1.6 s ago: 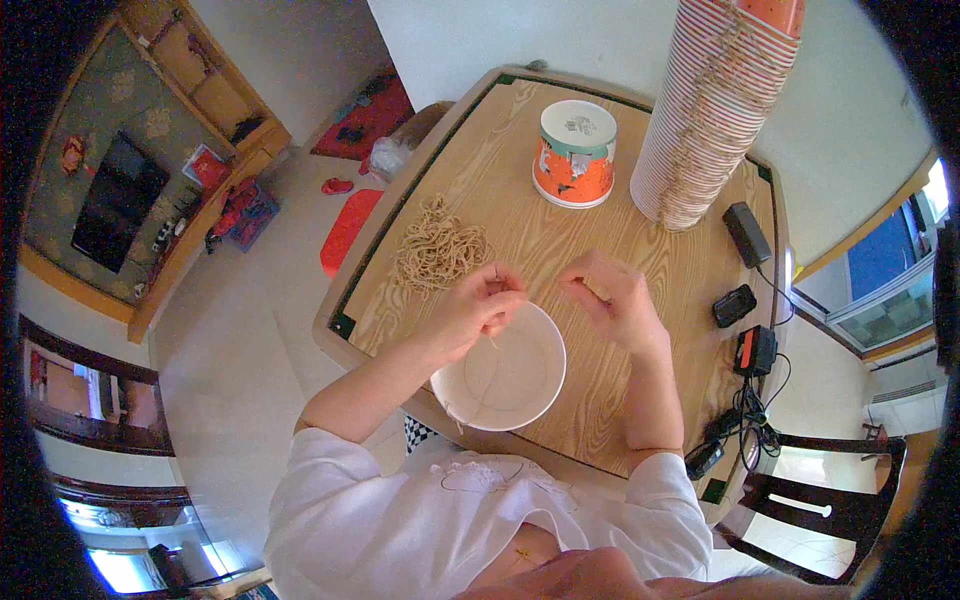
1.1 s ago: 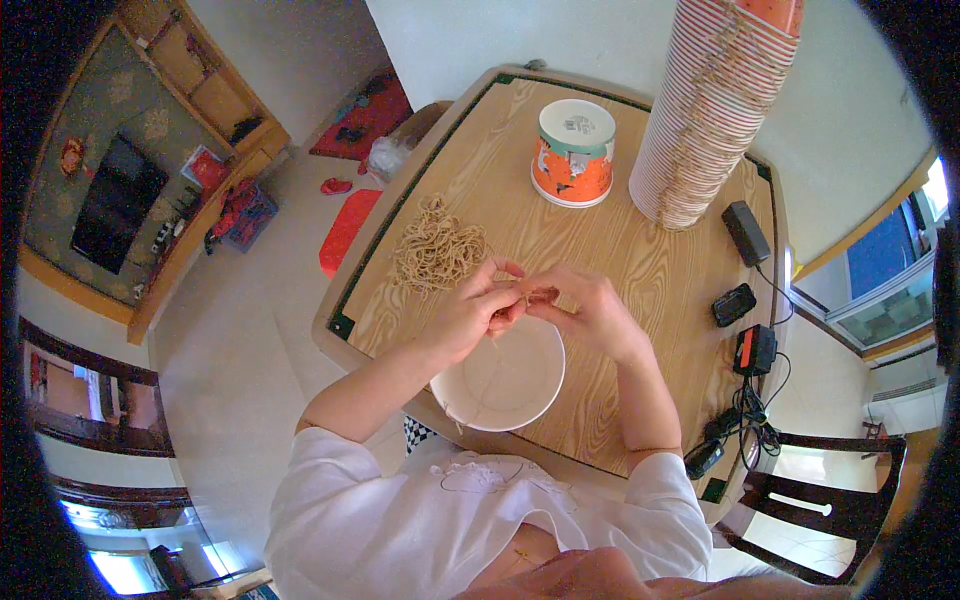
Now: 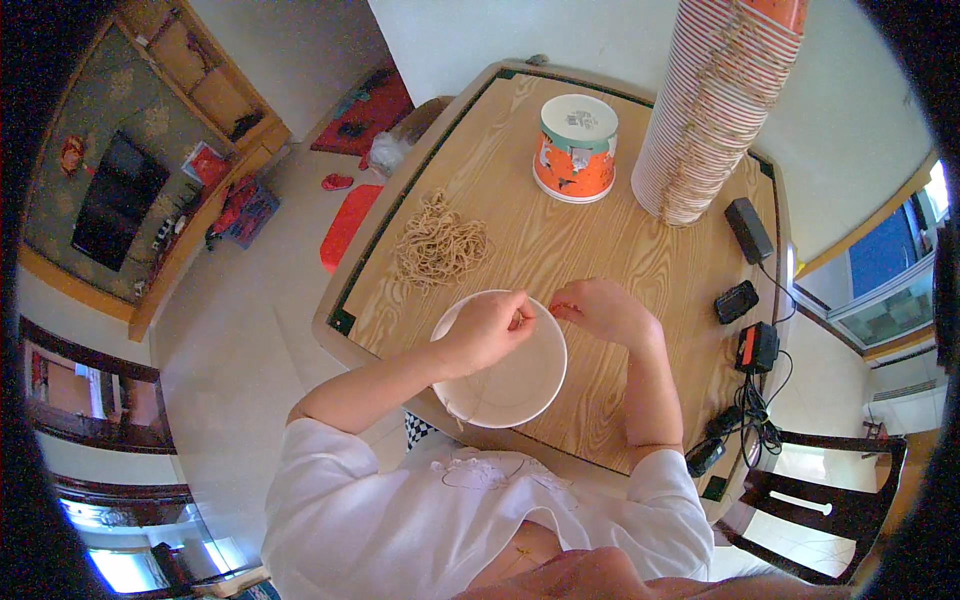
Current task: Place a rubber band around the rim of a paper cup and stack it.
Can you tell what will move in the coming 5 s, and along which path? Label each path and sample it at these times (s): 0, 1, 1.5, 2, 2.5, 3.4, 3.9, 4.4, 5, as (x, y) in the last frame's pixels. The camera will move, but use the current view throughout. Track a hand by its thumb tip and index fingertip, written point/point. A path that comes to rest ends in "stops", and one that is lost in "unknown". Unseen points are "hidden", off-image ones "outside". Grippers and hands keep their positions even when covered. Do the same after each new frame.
piece of tan twine: (486, 381) (505, 354) (483, 368) (488, 370) (493, 370) (506, 369) (490, 374) (488, 370) (494, 367)
left hand: (530, 324)/(522, 319) (524, 298)/(520, 307) (521, 311)/(519, 309) (526, 316)/(523, 315) (531, 313)/(528, 316) (525, 307)/(527, 311) (526, 317)/(518, 317) (525, 318)/(517, 317) (526, 307)/(526, 310)
right hand: (560, 313)/(558, 310) (538, 316)/(536, 293) (541, 310)/(542, 301) (559, 310)/(556, 302) (556, 314)/(544, 304) (548, 311)/(545, 297) (552, 297)/(553, 292) (559, 307)/(552, 300) (547, 310)/(548, 301)

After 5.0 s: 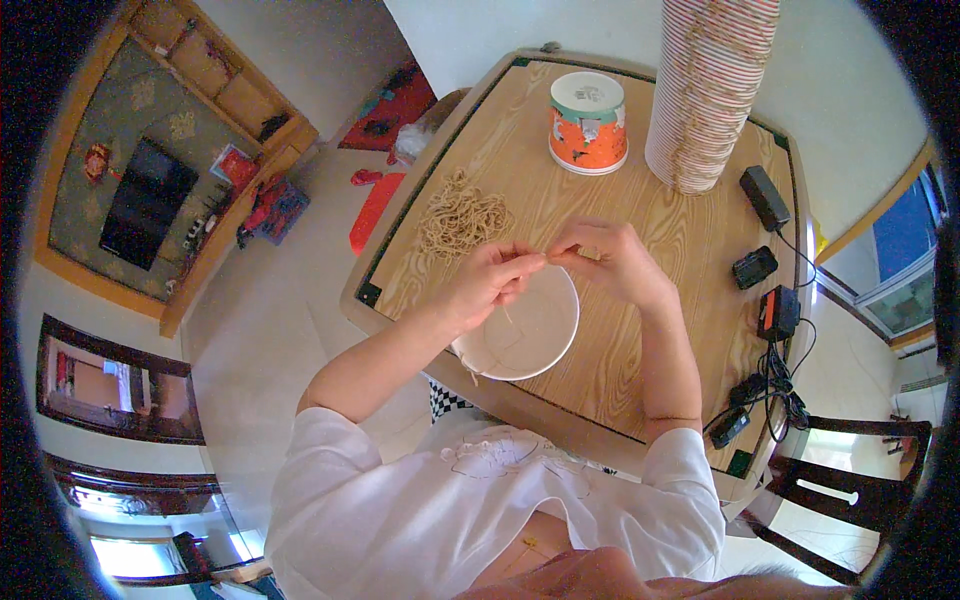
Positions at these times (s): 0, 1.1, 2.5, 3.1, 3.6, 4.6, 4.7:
orange paper cup with white interior: (516, 321) (512, 318) (580, 343) stops
piece of tan twine: (510, 319) (508, 336) (556, 277) (572, 279) stops
left hand: (540, 261)/(541, 265) (545, 279)/(537, 275) (550, 267)/(552, 260) (561, 278)/(570, 273) (558, 279)/(558, 275) (563, 268)/(570, 267) (564, 269)/(570, 268)
right hand: (560, 263)/(561, 254) (572, 273)/(564, 266) (581, 250)/(586, 250) (581, 260)/(580, 254) (578, 265)/(575, 259) stops

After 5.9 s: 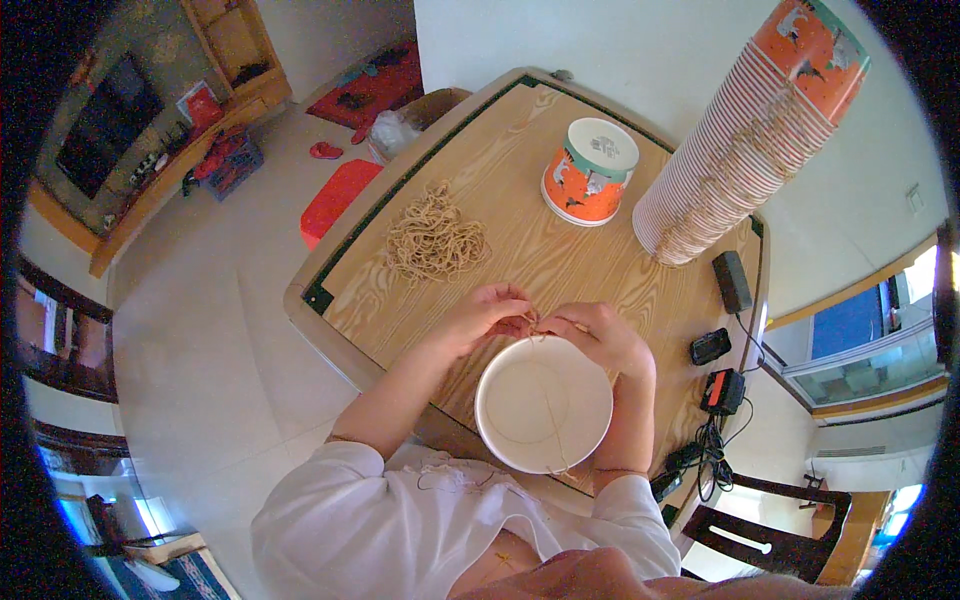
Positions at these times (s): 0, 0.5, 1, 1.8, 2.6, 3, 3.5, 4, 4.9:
orange paper cup with white interior: (545, 403) (544, 405) (545, 405) (545, 404) (545, 407) (540, 405) (540, 406) (552, 412) (555, 423)
piece of tan twine: (538, 333) (539, 333) (538, 329) (538, 332) (536, 333) (544, 338) (582, 367) (579, 368) (604, 391)
left hand: (523, 304)/(526, 304) (535, 322)/(536, 314) (529, 328)/(532, 312) (530, 326)/(528, 318) (519, 319)/(515, 317) (532, 310)/(529, 316) (542, 337)/(545, 317) (552, 331)/(549, 338) (549, 374)/(549, 348)
right hand: (552, 328)/(545, 327) (553, 326)/(549, 327) (539, 326)/(543, 321) (544, 326)/(545, 325) (543, 327)/(545, 325) (543, 344)/(561, 325) (584, 325)/(582, 311) (568, 326)/(566, 316) (604, 350)/(599, 344)

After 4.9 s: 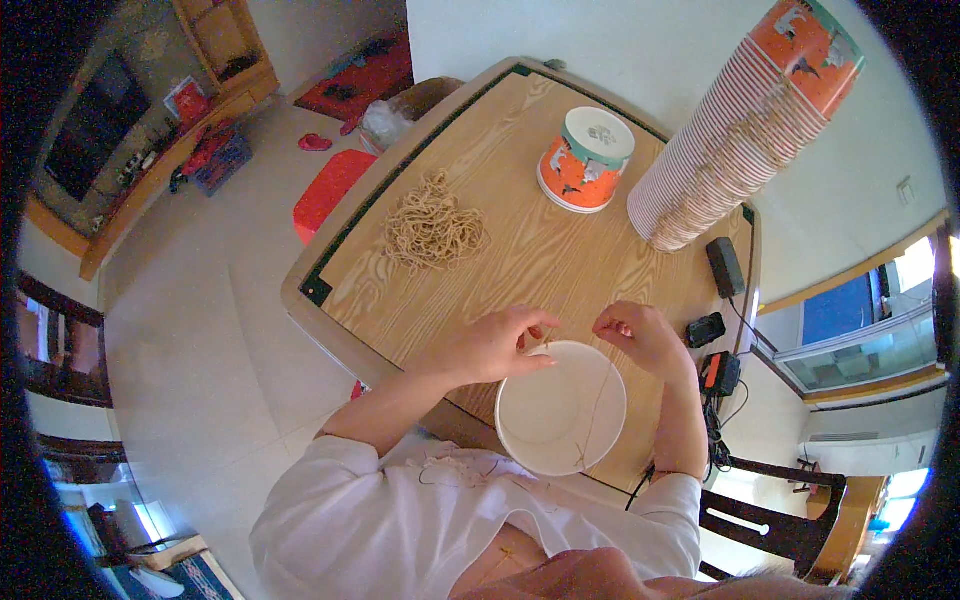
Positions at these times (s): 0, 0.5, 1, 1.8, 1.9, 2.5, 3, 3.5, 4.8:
orange paper cup with white interior: (561, 408) (551, 411) (544, 405) (712, 109) (807, 42) (830, 37) (819, 55) (807, 56) (807, 56)
piece of tan twine: (606, 375) (605, 391) (587, 382) (719, 193) (778, 84) (811, 58) (796, 80) hidden hidden
left hand: (554, 359)/(552, 334) (537, 358)/(544, 341) (529, 357)/(534, 338) (624, 159)/(618, 78) (719, 64)/outside (785, 28)/outside (754, 74)/(760, 49) (560, 229)/(561, 214) (562, 246)/(566, 229)
right hand: (605, 335)/(600, 329) (605, 341)/(603, 335) (602, 350)/(599, 343) (766, 224)/(770, 174) (867, 155)/(862, 122) (863, 75)/(873, 64) (845, 120)/(861, 108) (608, 155)/(611, 134) (810, 73)/(813, 65)

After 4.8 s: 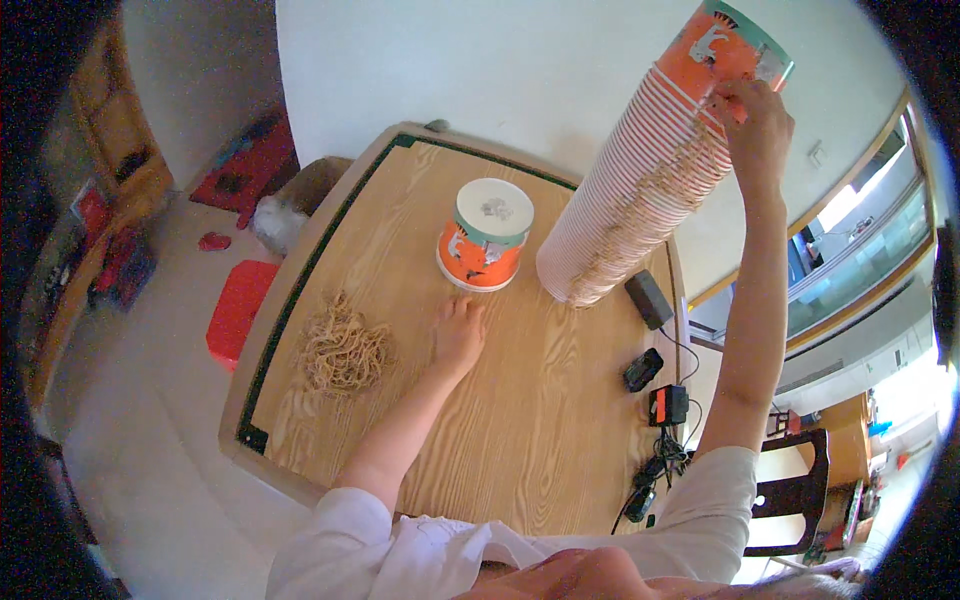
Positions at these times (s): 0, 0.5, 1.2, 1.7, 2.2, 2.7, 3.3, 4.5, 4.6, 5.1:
orange paper cup with white interior: (486, 232) (486, 232) (484, 229) (483, 229) (496, 234) (490, 241) (494, 234) (574, 201) (561, 259) (419, 480)
short stack of orange paper cups: hidden hidden (478, 277) (478, 277) (489, 281) (475, 293) (471, 289) (464, 241) stops
left hand: (480, 327)/(479, 309) (481, 326)/(479, 305) (480, 323)/(477, 290) (483, 321)/(479, 286) (481, 323)/(482, 288) (456, 291)/(450, 282) (466, 288)/(467, 285) (466, 297)/(471, 301) (464, 301)/(466, 312) (370, 433)/(374, 403)
right hand: (723, 97)/(727, 88) (691, 100)/(712, 80) (498, 232)/(497, 227) (495, 233)/(495, 228) (504, 229)/(503, 223) (513, 230)/(513, 224) (522, 220)/(523, 215) (671, 217)/(676, 199) (682, 249)/(676, 229) (463, 410)/(455, 413)

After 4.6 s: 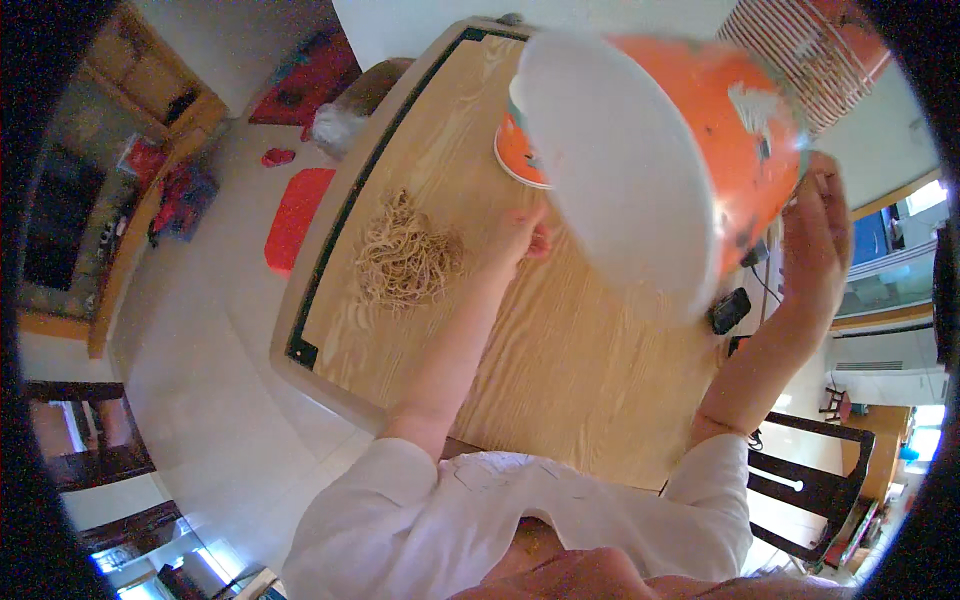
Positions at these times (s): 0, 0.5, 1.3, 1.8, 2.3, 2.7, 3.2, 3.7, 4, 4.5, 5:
orange paper cup with white interior: (660, 165) (471, 407) (606, 440) (528, 397) stops
piece of tan twine: hidden hidden hidden hidden hidden (361, 285) (234, 184) (439, 323) (533, 379) (550, 352) (547, 338)
left hand: (536, 206)/(538, 219) (417, 360)/(423, 324) (508, 352)/(496, 309) (297, 355)/(288, 340) (399, 313)/(399, 305) (355, 245)/(355, 242) unknown
right hand: (800, 181)/(794, 155) (527, 331)/(519, 333) (590, 390)/(571, 358) (593, 339)/(582, 300) (639, 316)/(643, 272) (631, 322)/(638, 279) (636, 321)/(640, 281) (640, 312)/(641, 293) (589, 353)/(593, 327) (564, 366)/(567, 345) (568, 352)/(574, 332)

